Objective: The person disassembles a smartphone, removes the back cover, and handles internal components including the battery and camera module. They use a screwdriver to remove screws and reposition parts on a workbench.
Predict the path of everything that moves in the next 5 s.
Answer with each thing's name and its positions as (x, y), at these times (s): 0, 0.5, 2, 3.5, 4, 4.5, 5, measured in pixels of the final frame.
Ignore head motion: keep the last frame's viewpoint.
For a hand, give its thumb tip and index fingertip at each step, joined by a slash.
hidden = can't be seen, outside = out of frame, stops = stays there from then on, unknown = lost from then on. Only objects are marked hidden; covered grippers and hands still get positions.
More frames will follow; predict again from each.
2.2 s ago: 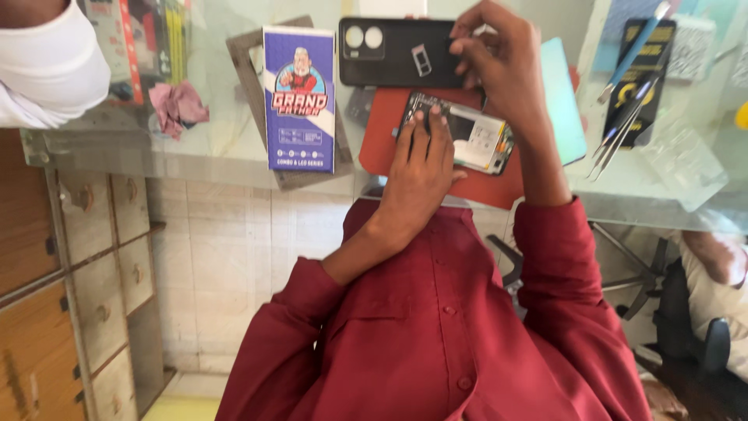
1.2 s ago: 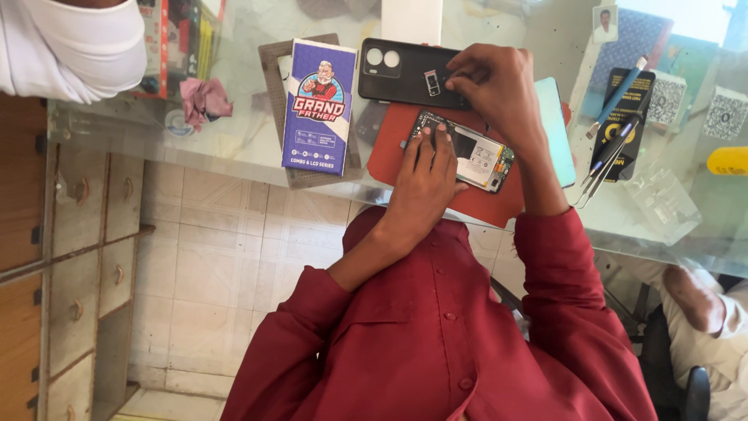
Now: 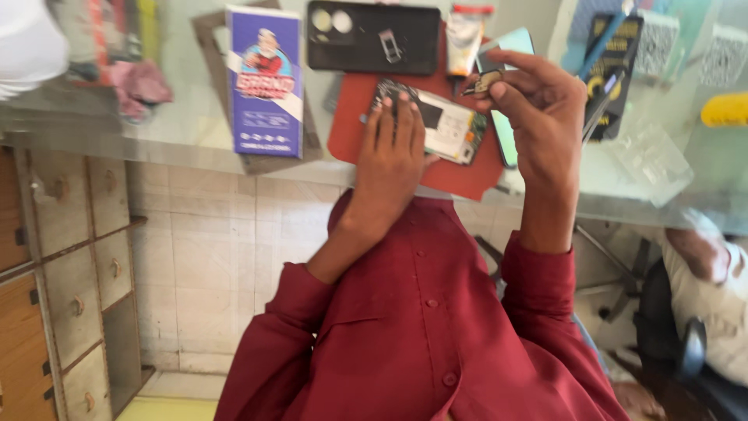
opened smartphone with exposed battery: (428, 122) (425, 130) (425, 137) stops
small black and silver speaker module: (484, 83) (483, 168) (468, 163) (469, 177) (491, 169) hidden hidden
left hand: (436, 157)/(413, 103) (442, 194)/(462, 139) (442, 194)/(460, 149) (443, 197)/(460, 152) (443, 196)/(458, 152) (441, 189)/(459, 151) (447, 184)/(461, 147)
right hand: (495, 89)/(494, 56) (490, 171)/(500, 170) (456, 172)/(479, 147) (460, 185)/(472, 174) (480, 178)/(494, 165) (482, 150)/(481, 144) (483, 149)/(485, 143)

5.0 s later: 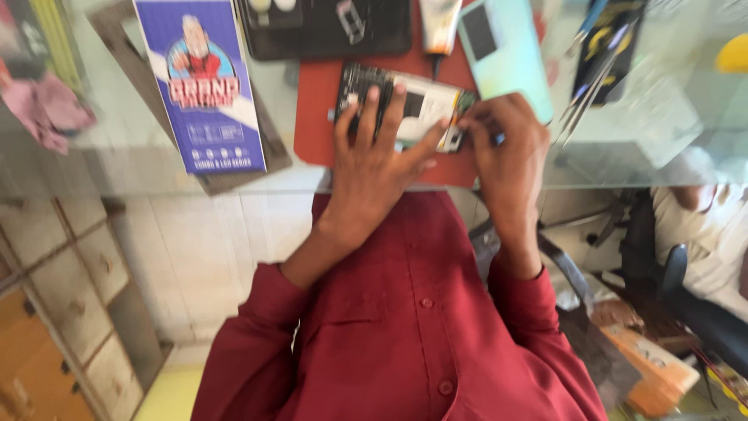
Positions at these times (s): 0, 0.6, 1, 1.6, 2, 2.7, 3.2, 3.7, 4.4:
opened smartphone with exposed battery: (407, 109) (401, 95) (401, 89) (400, 94) (400, 100) (402, 109) stops
small black and silver speaker module: hidden hidden hidden hidden hidden (476, 137) (477, 140) (456, 137) (451, 140)
left hand: (430, 159)/(443, 120) (427, 142)/(442, 100) (428, 138)/(444, 94) (432, 137)/(441, 97) (448, 137)/(440, 114) (447, 125)/(444, 111) (446, 126)/(446, 111) stops
right hand: (468, 121)/(470, 115) (463, 102)/(468, 96) (460, 96)/(466, 92) (459, 97)/(471, 93) (477, 125)/(471, 108) (476, 159)/(484, 128) (478, 156)/(485, 133) (456, 155)/(468, 126) (453, 151)/(461, 129)

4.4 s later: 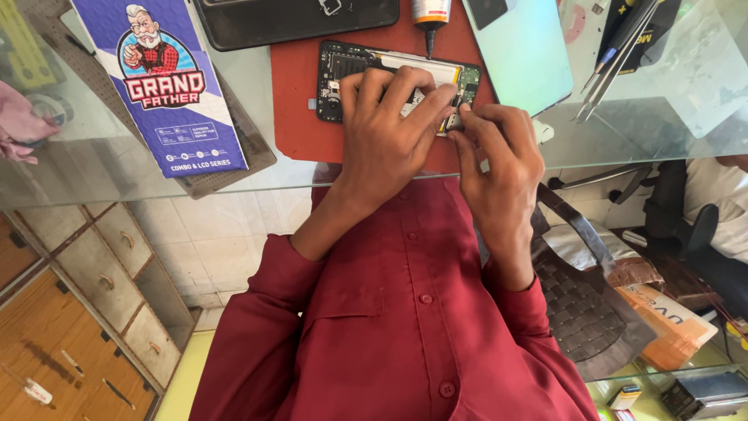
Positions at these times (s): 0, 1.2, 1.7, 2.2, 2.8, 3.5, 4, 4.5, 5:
turquoise phone back cover: (518, 47) (518, 47) (518, 47) (518, 47) (518, 47) (518, 47) (518, 47) (512, 42) (490, 53)
left hand: (449, 108)/(450, 84) (448, 113)/(457, 85) (448, 132)/(456, 90) (437, 123)/(456, 88) (430, 125)/(451, 97) (408, 133)/(427, 98) (404, 129)/(403, 97) (394, 128)/(404, 93) (393, 129)/(405, 89)
right hand: (455, 133)/(463, 108) (439, 157)/(451, 120) (437, 159)/(455, 126) (475, 138)/(465, 101) (467, 134)/(469, 100) (466, 136)/(462, 97) (516, 103)/(522, 68) (493, 86)/(563, 20) (479, 99)/(544, 32)

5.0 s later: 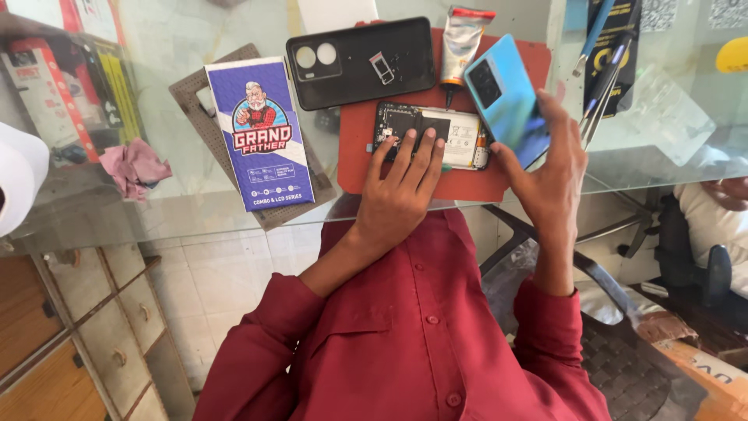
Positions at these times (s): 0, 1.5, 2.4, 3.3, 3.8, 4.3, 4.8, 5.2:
turquoise phone back cover: (510, 103) (561, 111) (549, 91) stops
grey phone mid-frame: hidden (431, 141) (444, 155) (434, 137) (432, 137) stops
left hand: (428, 173)/(437, 142) (408, 171)/(419, 168) (406, 188)/(395, 165) (399, 170)/(386, 99) (397, 171)/(387, 98) (392, 169)/(385, 97) (391, 164)/(386, 95) (390, 161)/(387, 95)
right hand: (495, 147)/(540, 95) (518, 164)/(580, 115) (486, 192)/(499, 136) (468, 175)/(490, 118) stops

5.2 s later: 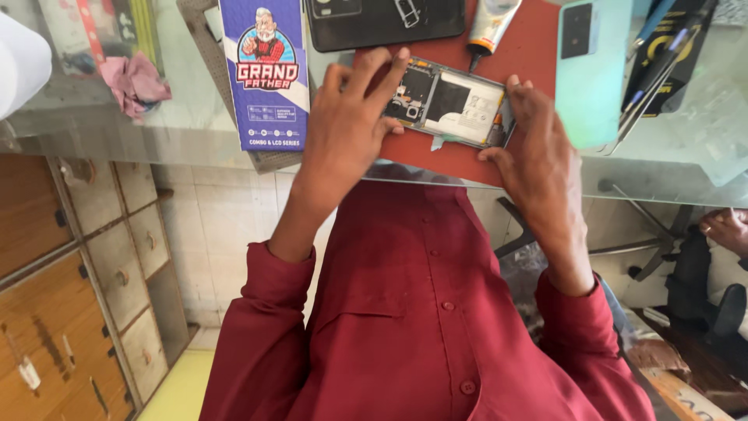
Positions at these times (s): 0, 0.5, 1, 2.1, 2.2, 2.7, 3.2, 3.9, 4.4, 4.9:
opened smartphone with exposed battery: (446, 102) (451, 104) (448, 113) (442, 107) (445, 106) (463, 112) (469, 108) (468, 111) stops
grey phone mid-frame: (446, 103) (451, 103) (448, 116) (442, 102) (445, 103) (463, 109) stops
left hand: (402, 126)/(409, 49) (396, 119)/(408, 83) (405, 113)/(414, 83) (426, 104)/(428, 94) (432, 104)/(433, 87) (471, 118)/(483, 98) (478, 110)/(481, 94) (474, 110)/(470, 107) (473, 111)/(472, 104) (432, 108)/(440, 101)
right hand: (480, 154)/(521, 92) (479, 150)/(502, 97) (504, 137)/(504, 116) (474, 118)/(482, 103) (480, 120)/(491, 98) (492, 119)/(503, 106) (491, 120)/(501, 104) (512, 126)/(523, 120) (503, 125)/(518, 113) (501, 139)/(536, 106)

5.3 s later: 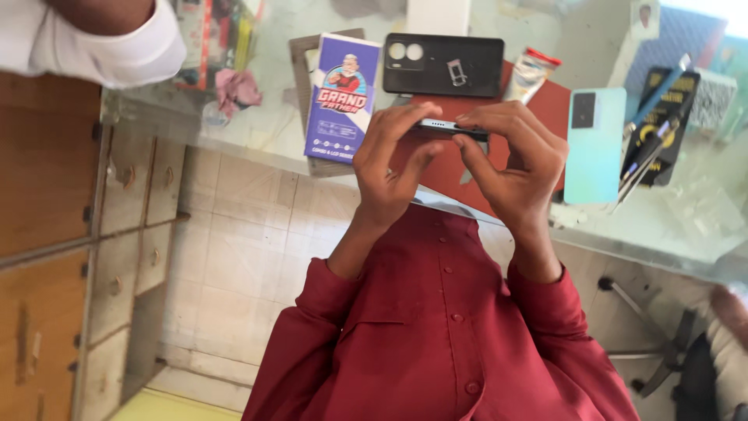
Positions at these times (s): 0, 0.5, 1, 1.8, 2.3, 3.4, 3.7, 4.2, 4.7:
opened smartphone with exposed battery: (451, 130) (429, 131) (429, 126) (428, 137) (493, 174) (515, 178) (518, 178) (544, 193) (536, 200)
grey phone mid-frame: (451, 126) (429, 129) (429, 123) (427, 133) (493, 172) (516, 176) (519, 176) (546, 189) (537, 197)
left hand: (436, 144)/(424, 114) (405, 127)/(408, 118) (408, 121)/(404, 111) (401, 138)/(390, 120) (477, 174)/(481, 159) (507, 179)/(517, 165) (505, 178)/(514, 166) (525, 195)/(525, 181) (519, 198)/(521, 187)
right hand: (459, 136)/(469, 121) (453, 136)/(456, 120) (451, 129)/(455, 113) (449, 144)/(462, 120) (511, 185)/(516, 173) (531, 190)/(541, 178) (549, 194)/(562, 183) (580, 204)/(607, 197) (556, 213)/(574, 203)

